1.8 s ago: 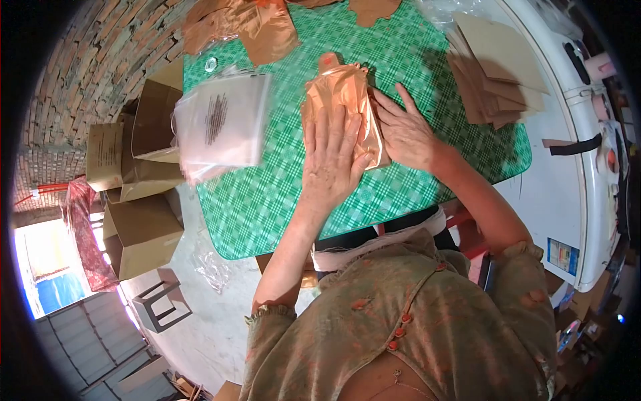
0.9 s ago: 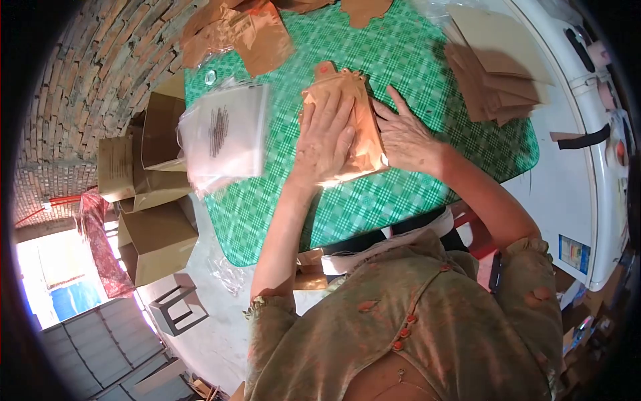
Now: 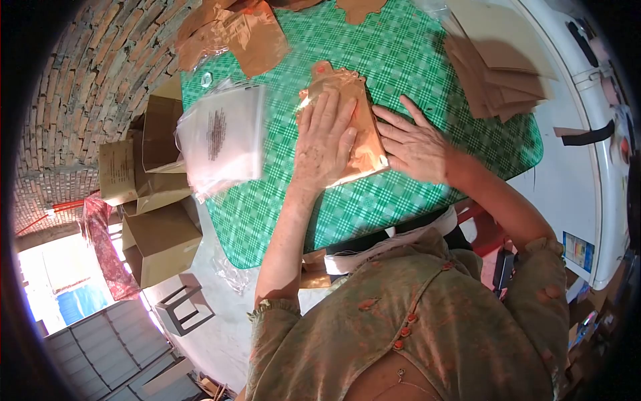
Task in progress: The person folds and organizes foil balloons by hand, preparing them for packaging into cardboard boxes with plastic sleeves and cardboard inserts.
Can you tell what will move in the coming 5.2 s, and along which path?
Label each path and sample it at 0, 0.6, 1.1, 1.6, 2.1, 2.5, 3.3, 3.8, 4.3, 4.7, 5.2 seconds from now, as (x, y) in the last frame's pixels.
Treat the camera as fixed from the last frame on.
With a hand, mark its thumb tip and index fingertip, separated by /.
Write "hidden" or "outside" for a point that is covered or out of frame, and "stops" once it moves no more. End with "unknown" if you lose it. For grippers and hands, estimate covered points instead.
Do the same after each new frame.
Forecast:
copper foil balloon: (342, 124) (341, 124) (339, 124) (337, 124) (341, 123) (339, 126) (334, 135) (331, 137) (330, 137) (327, 136) (330, 145)
left hand: (352, 129)/(351, 99) (358, 132)/(350, 100) (363, 135)/(351, 103) (359, 133)/(352, 100) (359, 133)/(351, 99) (358, 133)/(347, 105) (353, 190)/(328, 153) (332, 198)/(303, 172) (331, 197)/(305, 172) (337, 199)/(308, 174) (339, 220)/(320, 193)
right hand: (385, 156)/(370, 132) (397, 173)/(389, 161) (376, 176)/(369, 144) (367, 202)/(368, 145) (368, 136)/(363, 98) (324, 119)/(308, 92) (312, 105)/(300, 97) (313, 112)/(298, 96) (319, 115)/(297, 96) (362, 136)/(339, 107) (376, 165)/(360, 132)

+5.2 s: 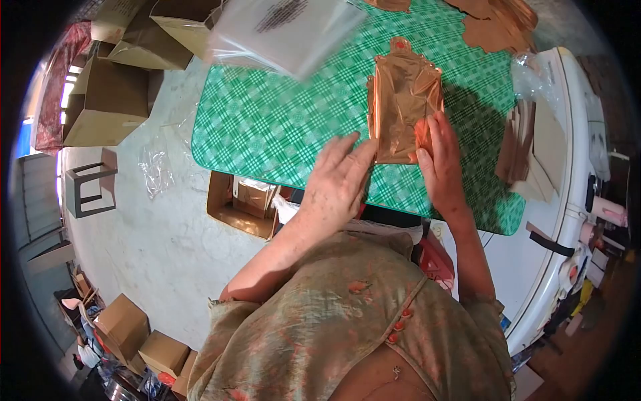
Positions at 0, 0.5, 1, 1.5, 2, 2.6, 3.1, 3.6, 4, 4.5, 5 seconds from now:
left hand: (363, 175)/(374, 139) (358, 136)/(369, 110) (360, 138)/(374, 107) (361, 135)/(378, 106) (361, 132)/(375, 108) (364, 133)/(377, 106) (371, 131)/(383, 102) (373, 138)/(387, 104) (373, 138)/(389, 106) (364, 137)/(382, 101) (360, 137)/(376, 104)
right hand: (419, 152)/(431, 118) (422, 136)/(439, 103) (416, 135)/(437, 102) (414, 135)/(436, 101) (414, 136)/(436, 100) (416, 90)/(429, 61) (417, 88)/(432, 65) (414, 91)/(425, 64) (397, 98)/(411, 65) (392, 103)/(407, 66) (385, 117)/(390, 81)

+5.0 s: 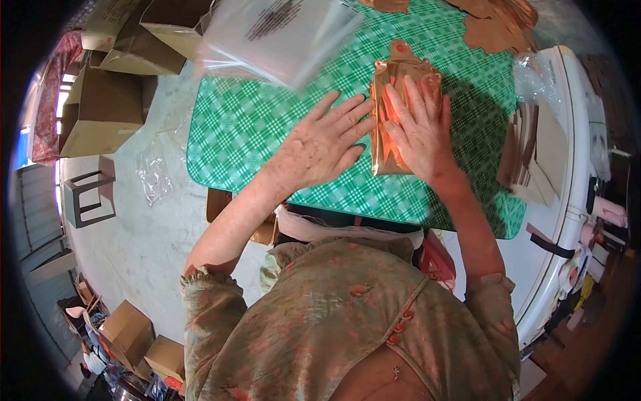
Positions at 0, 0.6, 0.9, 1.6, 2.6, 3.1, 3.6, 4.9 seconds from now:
copper foil balloon: (406, 116) (404, 116) (404, 116) (414, 117) (411, 114) (414, 119) (419, 119) (413, 195)
left hand: (359, 149)/(376, 115) (360, 144)/(382, 106) (372, 153)/(389, 113) (397, 150)/(420, 115) (412, 153)/(428, 121) (412, 153)/(429, 114) (416, 147)/(432, 97) (377, 183)/(399, 151)
right hand: (384, 126)/(390, 89) (379, 130)/(383, 90) (380, 129)/(383, 91) (408, 176)/(432, 139) (421, 138)/(441, 101) (422, 97)/(437, 91) (429, 97)/(434, 101) (432, 224)/(434, 198)

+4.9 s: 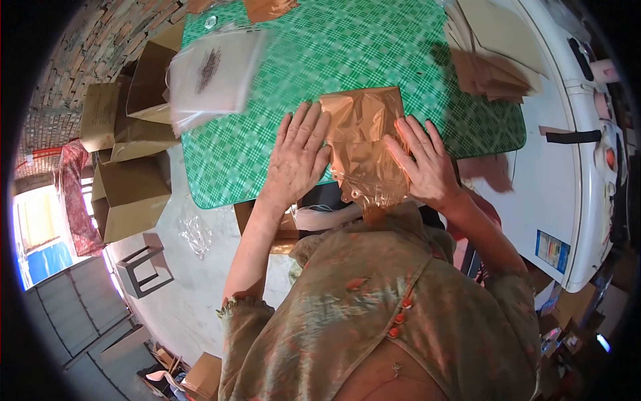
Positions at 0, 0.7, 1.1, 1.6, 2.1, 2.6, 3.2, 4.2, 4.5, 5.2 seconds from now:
copper foil balloon: (367, 143) (367, 142) (373, 140) (372, 145) (369, 150) (342, 118) (341, 114) (337, 111) (333, 101) (333, 97)
left hand: (327, 148)/(328, 112) (362, 126)/(366, 88) (364, 130)/(366, 95) (365, 130)/(366, 93) (365, 128)/(367, 91) (316, 116)/(315, 78) (330, 178)/(326, 129) (320, 158)/(322, 137) (324, 153)/(318, 137) (310, 128)/(303, 130)
right hand: (409, 164)/(389, 136) (406, 162)/(392, 135) (399, 148)/(385, 109) (416, 162)/(414, 115) (398, 174)/(385, 157) (374, 138)/(358, 120) (389, 135)/(373, 123) (383, 147)/(370, 131) (376, 133)/(373, 125) (368, 109)/(375, 110)

